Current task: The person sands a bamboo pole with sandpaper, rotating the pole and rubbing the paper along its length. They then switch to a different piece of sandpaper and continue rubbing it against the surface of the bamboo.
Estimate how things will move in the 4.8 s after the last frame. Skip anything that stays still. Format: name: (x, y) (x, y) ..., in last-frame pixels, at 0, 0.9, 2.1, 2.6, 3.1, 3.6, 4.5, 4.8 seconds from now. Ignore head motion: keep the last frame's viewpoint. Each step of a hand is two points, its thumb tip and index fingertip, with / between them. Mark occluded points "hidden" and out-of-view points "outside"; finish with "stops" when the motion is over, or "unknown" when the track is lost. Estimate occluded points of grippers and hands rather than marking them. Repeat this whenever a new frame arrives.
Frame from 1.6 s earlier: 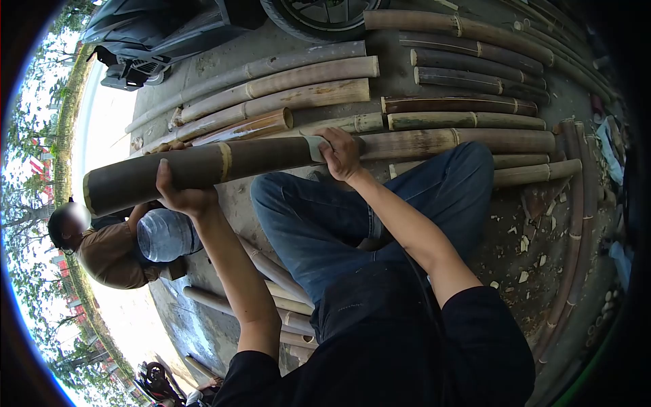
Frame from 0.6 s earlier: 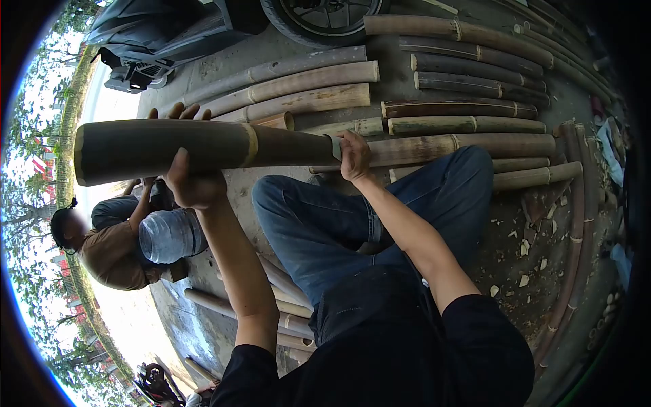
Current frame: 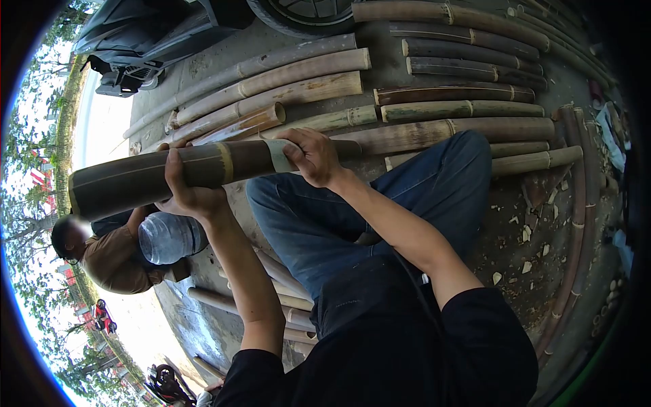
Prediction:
dark brown bamboo pole: (239, 161) (234, 163) (234, 164) (236, 163) (237, 163) (236, 168) (239, 170) (236, 174)
maroon sandpaper with grey-green backing: (282, 156) (337, 147) (338, 152) (300, 154) (337, 151) (339, 148) (338, 148) (325, 152)
left hand: (170, 156)/(165, 143) (167, 165)/(163, 148) (168, 167)/(164, 148) (170, 167)/(165, 146) (172, 168)/(166, 146) (172, 187)/(147, 153) (181, 177)/(170, 154) (178, 187)/(164, 161)
right hand: (290, 144)/(285, 139) (335, 145)/(330, 143) (336, 140)/(328, 141) (299, 145)/(294, 140) (335, 139)/(330, 142) (336, 135)/(332, 139) (339, 140)/(334, 138) (326, 142)/(321, 140)

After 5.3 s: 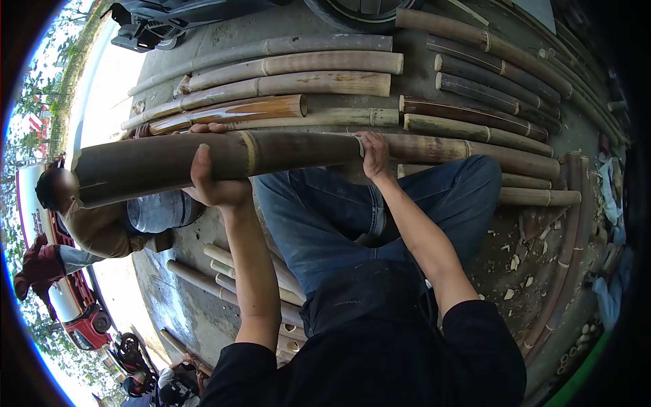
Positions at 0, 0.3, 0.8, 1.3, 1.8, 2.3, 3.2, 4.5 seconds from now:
maroon sandpaper with grey-green backing: (361, 148) (361, 148) (362, 148) (340, 148) (361, 147) (335, 148) (361, 146) (358, 135)
right hand: (364, 137)/(357, 136) (365, 138)/(356, 135) (363, 138)/(357, 134) (340, 146)/(335, 134) (360, 138)/(356, 136) (332, 141)/(330, 134) (357, 134)/(355, 141) (360, 120)/(353, 122)

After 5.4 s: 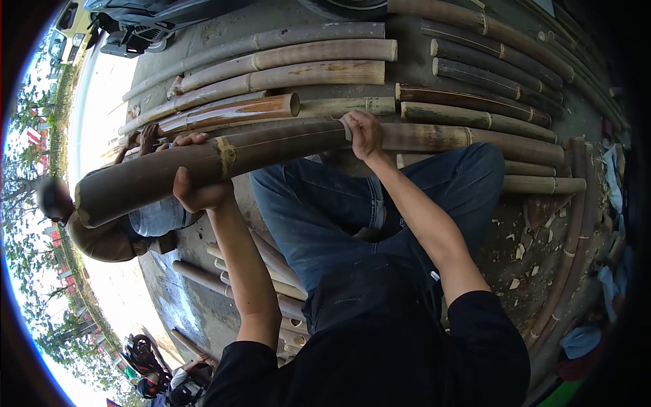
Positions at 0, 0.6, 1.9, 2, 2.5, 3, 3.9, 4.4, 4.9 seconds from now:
dark brown bamboo pole: (238, 153) (243, 157) (241, 148) (239, 153) (238, 152) (256, 131) (268, 130) (262, 131) (258, 138)
maroon sandpaper with grey-green backing: (347, 128) (349, 129) (367, 137) (357, 141) (368, 126) (364, 130) (374, 135) stops
left hand: (180, 177)/(163, 140) (191, 184)/(171, 147) (189, 161)/(169, 132) (190, 172)/(169, 138) (190, 203)/(150, 142) (170, 131)/(172, 108) (184, 150)/(161, 94) (183, 154)/(162, 102) (183, 174)/(157, 115)
right hand: (349, 117)/(346, 121) (350, 119)/(345, 112) (361, 153)/(362, 123) (352, 155)/(352, 124) (358, 137)/(364, 108) (351, 144)/(360, 116) (364, 150)/(371, 117) (378, 118)/(364, 113) (377, 116)/(369, 111)

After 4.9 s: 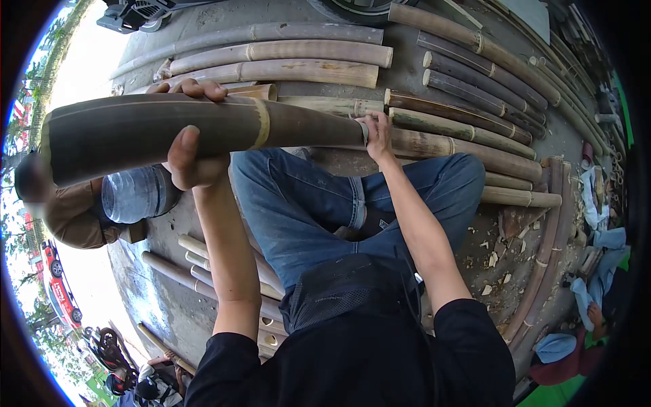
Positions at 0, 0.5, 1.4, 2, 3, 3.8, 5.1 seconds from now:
dark brown bamboo pole: (254, 123) (252, 125) (252, 130) (210, 142) (306, 119) (276, 131) (269, 129)
maroon sandpaper with grey-green backing: (364, 132) (363, 133) (331, 128) (352, 151) (452, 174) (443, 123) (438, 159)
left hand: (180, 145)/(162, 79) (178, 148)/(161, 83) (172, 162)/(160, 93) (68, 186)/(60, 113) (252, 107)/(283, 90) (252, 115)/(269, 106) (214, 125)/(241, 107)
right hand: (369, 117)/(360, 112) (369, 117)/(356, 120) (331, 114)/(324, 116) (349, 187)/(338, 152) (491, 171)/(455, 133) (427, 132)/(442, 94) (464, 159)/(430, 133)

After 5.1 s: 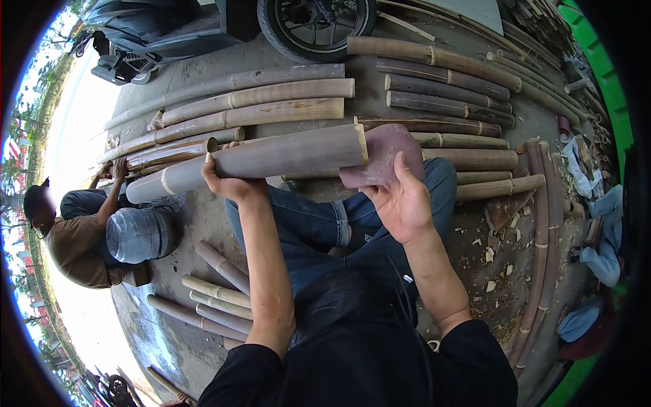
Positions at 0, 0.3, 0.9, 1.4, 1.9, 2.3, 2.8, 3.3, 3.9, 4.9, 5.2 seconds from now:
dark brown bamboo pole: (249, 161) (217, 168) (196, 174) (220, 168) (245, 170) (213, 129) (324, 82) (291, 114) (275, 71) (300, 71) (302, 47)
maroon sandpaper with grey-green backing: (384, 158) (411, 148) (383, 174) (388, 204) (431, 214) (401, 183) (345, 118) (331, 105) (317, 91) (317, 113) (319, 68)
left hand: (206, 160)/(226, 145) (211, 158)/(221, 143) (184, 163)/(196, 149) (158, 173)/(180, 144) (178, 173)/(192, 140) (254, 124)/(243, 112) (348, 150)/(305, 131) (237, 74)/outside outside outside outside
right hand: (406, 151)/(375, 139) (444, 152)/(418, 135) (380, 161)/(387, 124) (354, 191)/(355, 143) (409, 189)/(397, 166) (394, 148)/(400, 140) (311, 134)/(342, 74) (279, 140)/(289, 73) (276, 136)/(283, 96) (299, 136)/(285, 123) (287, 113)/(282, 87)

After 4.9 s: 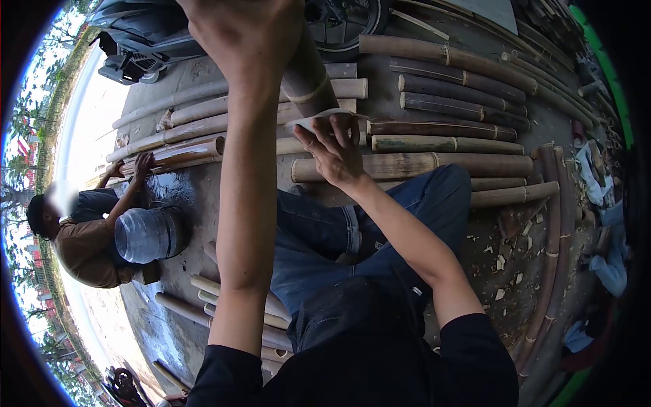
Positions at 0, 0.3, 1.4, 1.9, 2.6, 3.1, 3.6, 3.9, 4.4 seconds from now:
dark brown bamboo pole: (305, 79) (307, 52) (310, 52) (323, 59) (313, 72) (321, 64) (318, 58) (314, 66) (318, 79)
maroon sandpaper with grey-green backing: (328, 118) (328, 74) (331, 75) (323, 84) (321, 108) (323, 94) (337, 91) (332, 117) (324, 110)
left hand: outside outside outside outside outside outside (312, 16)/outside (298, 23)/outside outside
right hand: (309, 142)/(294, 129) (293, 124)/(288, 95) (288, 77)/(343, 51) (281, 100)/(324, 37) (289, 109)/(323, 67) (296, 103)/(313, 60) (313, 120)/(301, 69) (316, 133)/(306, 93) (293, 123)/(314, 62)

